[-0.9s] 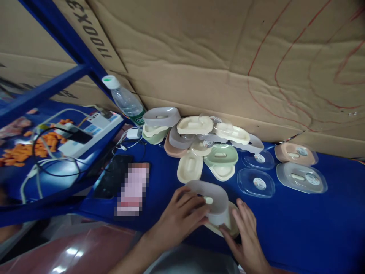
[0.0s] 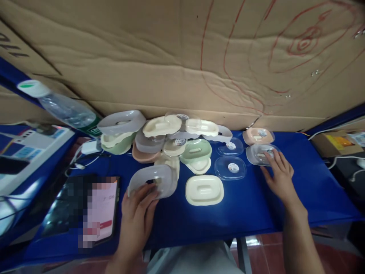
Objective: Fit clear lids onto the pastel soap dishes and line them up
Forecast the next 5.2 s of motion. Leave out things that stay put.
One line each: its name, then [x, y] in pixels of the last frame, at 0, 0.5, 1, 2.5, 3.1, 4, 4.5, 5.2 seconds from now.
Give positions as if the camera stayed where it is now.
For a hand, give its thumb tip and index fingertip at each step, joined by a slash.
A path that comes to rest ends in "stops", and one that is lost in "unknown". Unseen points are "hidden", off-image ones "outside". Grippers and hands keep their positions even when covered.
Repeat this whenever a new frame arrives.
clear lid with round sticker: [262, 154] [266, 156] [211, 187] [227, 149] [231, 161] stops
gray slotted soap dish insert: [152, 182] [201, 178] [201, 183] stops
gray slotted soap dish insert: [262, 155] [265, 158] [211, 188] [213, 166] [200, 163] stops
cream soap dish base: hidden hidden [210, 186] [189, 208] [191, 204] [161, 122] stops
peach slotted soap dish insert: [258, 136] [258, 136] [258, 136] [258, 136] [258, 136] [258, 136] [257, 143] [252, 154]
clear lid with round sticker: [259, 135] [259, 135] [259, 135] [259, 135] [259, 135] [259, 135] [258, 141] [256, 154]
left hand: [155, 201]/[159, 194] [203, 194]/[209, 188] [216, 211]/[193, 174] [186, 236]/[173, 191] [188, 243]/[181, 195] [171, 218]/[177, 209] [167, 207]/[174, 201] [182, 219]/[165, 194]
right hand: [263, 167]/[264, 154] [265, 165]/[273, 154] [222, 205]/[221, 189] [218, 184]/[211, 174] [198, 229]/[190, 209] [165, 137]/[155, 127] [255, 149]/[258, 136] [249, 168]/[252, 144]

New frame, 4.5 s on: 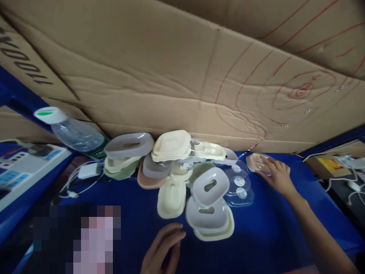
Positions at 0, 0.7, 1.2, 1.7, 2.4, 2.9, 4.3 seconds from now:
peach slotted soap dish insert: [259, 164] [263, 179] [172, 240] [148, 264] outside outside [212, 176]
clear lid with round sticker: [261, 162] [266, 179] [164, 163] [129, 140] [132, 141] stops
cream soap dish base: hidden hidden [173, 237] [150, 260] outside outside [177, 239]
left hand: [177, 243]/[185, 236] [200, 262]/[182, 231] outside/[142, 219] outside/[129, 237] outside/[157, 227] outside/[151, 253] [171, 264]/[170, 245]
right hand: [258, 170]/[260, 157] [260, 194]/[262, 170] [173, 188]/[146, 169] [144, 156]/[126, 137] outside outside [223, 190]/[215, 185]

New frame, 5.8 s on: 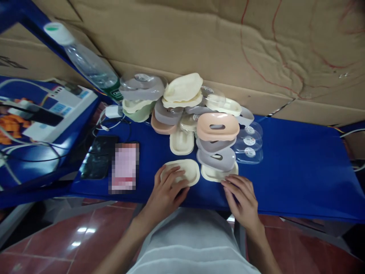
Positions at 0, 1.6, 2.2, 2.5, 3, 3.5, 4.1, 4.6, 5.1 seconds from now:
gray slotted soap dish insert: [217, 158] [217, 158] [217, 158] [216, 157] [199, 171] [181, 175] [180, 171] [178, 171] [177, 172]
peach slotted soap dish insert: [217, 127] [217, 127] [217, 127] [217, 127] [217, 127] [217, 127] [220, 147] [283, 171] [280, 147]
cream soap dish base: [181, 173] [183, 171] [183, 171] [182, 171] [173, 173] [181, 175] [178, 172] stops
left hand: [185, 185]/[189, 183] [193, 187]/[201, 184] [186, 184]/[191, 182] [186, 187]/[188, 175] [181, 190]/[177, 168] [174, 188]/[178, 172] [173, 185]/[172, 165] [178, 183]/[178, 168] [175, 184]/[166, 164]
right hand: [227, 190]/[221, 184] [224, 233]/[203, 218] [228, 174]/[219, 181] [220, 171]/[220, 162] [205, 189]/[200, 183] [207, 187]/[201, 178] [232, 169]/[228, 160] [296, 186]/[297, 181] [248, 152]/[249, 132]

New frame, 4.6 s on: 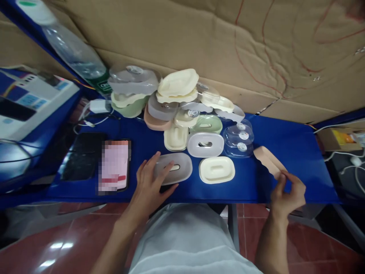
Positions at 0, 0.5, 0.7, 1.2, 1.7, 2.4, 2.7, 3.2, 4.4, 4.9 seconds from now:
clear lid with round sticker: [239, 148] [239, 148] [239, 148] [239, 148] [239, 148] [239, 148] [239, 148] [239, 148] [239, 148] [229, 156]
clear lid with round sticker: [240, 136] [238, 135] [238, 135] [184, 173] [159, 184] [187, 190] [247, 175] [274, 161] [279, 158] [279, 158]
gray slotted soap dish insert: [173, 168] [173, 166] [172, 166] [166, 169] [157, 185] [186, 193] [246, 176] [274, 162] [278, 159] [278, 159]
gray slotted soap dish insert: [205, 145] [205, 145] [205, 145] [205, 145] [205, 145] [205, 145] [205, 145] [206, 144] [208, 172] [196, 173]
cream soap dish base: [217, 170] [217, 170] [217, 170] [217, 170] [217, 170] [217, 170] [217, 170] [217, 170] [209, 172] [196, 173]
peach slotted soap dish insert: [270, 163] [268, 140] stops
cream soap dish base: [174, 167] [173, 168] [173, 167] [172, 169] [167, 181] [186, 185] [239, 175] hidden hidden hidden
left hand: [174, 180]/[175, 164] [171, 181]/[163, 159] [171, 180]/[161, 156] [170, 184]/[159, 159] [166, 195]/[156, 169] [176, 201]/[179, 177] [221, 199]/[235, 177] [199, 169]/[207, 155] [196, 186]/[206, 180] [189, 186]/[187, 160]
right hand: [281, 175]/[282, 171] [240, 147]/[241, 128] [240, 146]/[239, 132] [198, 182]/[197, 171] [177, 195]/[167, 186] [200, 197]/[192, 191] [238, 190]/[251, 180] [262, 173]/[278, 163] [223, 182]/[222, 165] [229, 172]/[230, 156]

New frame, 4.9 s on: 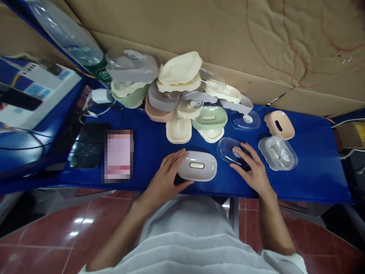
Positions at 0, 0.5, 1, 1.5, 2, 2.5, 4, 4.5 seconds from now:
clear lid with round sticker: [232, 151] [202, 165] [201, 167] [243, 157] [258, 145] stops
gray slotted soap dish insert: [197, 166] [201, 167] [200, 168] [242, 158] [256, 147] stops
cream soap dish base: [179, 130] [179, 130] [179, 130] [179, 131] [179, 143] [180, 154] [187, 159] [188, 162]
left hand: [190, 179]/[188, 153] [199, 179]/[193, 148] [198, 181]/[194, 150] [183, 157]/[184, 137] [181, 163]/[182, 155] [172, 169]/[176, 167] [173, 173]/[177, 167] [175, 174]/[175, 171]
right hand: [231, 167]/[233, 150] [205, 183]/[199, 166] [203, 184]/[198, 169] [245, 173]/[248, 159] [250, 158]/[255, 145] [214, 158]/[206, 146] [214, 160]/[210, 157] [207, 145]/[205, 134]

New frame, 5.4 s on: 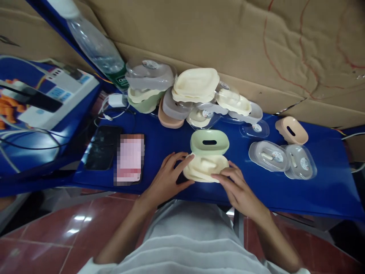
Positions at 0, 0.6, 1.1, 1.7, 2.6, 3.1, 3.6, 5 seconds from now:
cream soap dish base: [198, 170] [198, 170] [185, 170] [190, 169] [192, 169] [197, 168] stops
green slotted soap dish insert: [209, 142] [209, 142] [202, 157] [191, 168] [190, 170] [197, 168] [199, 166] [199, 166]
cream soap dish base: [209, 165] [234, 155] stops
clear lid with round sticker: [225, 91] hidden hidden hidden hidden hidden hidden [200, 164]
left hand: [191, 178]/[193, 157] [186, 181]/[187, 175] [182, 179]/[180, 160] [181, 184]/[185, 171] [181, 185]/[181, 176] [187, 180]/[188, 172] [186, 178]/[191, 170] [187, 177]/[187, 154]
right hand: [226, 184]/[211, 175] [240, 168]/[236, 156] [205, 171]/[197, 164] [201, 186]/[188, 181] [213, 188]/[211, 171] [259, 135]/[259, 121] [263, 122]/[262, 107] [212, 179]/[208, 166]

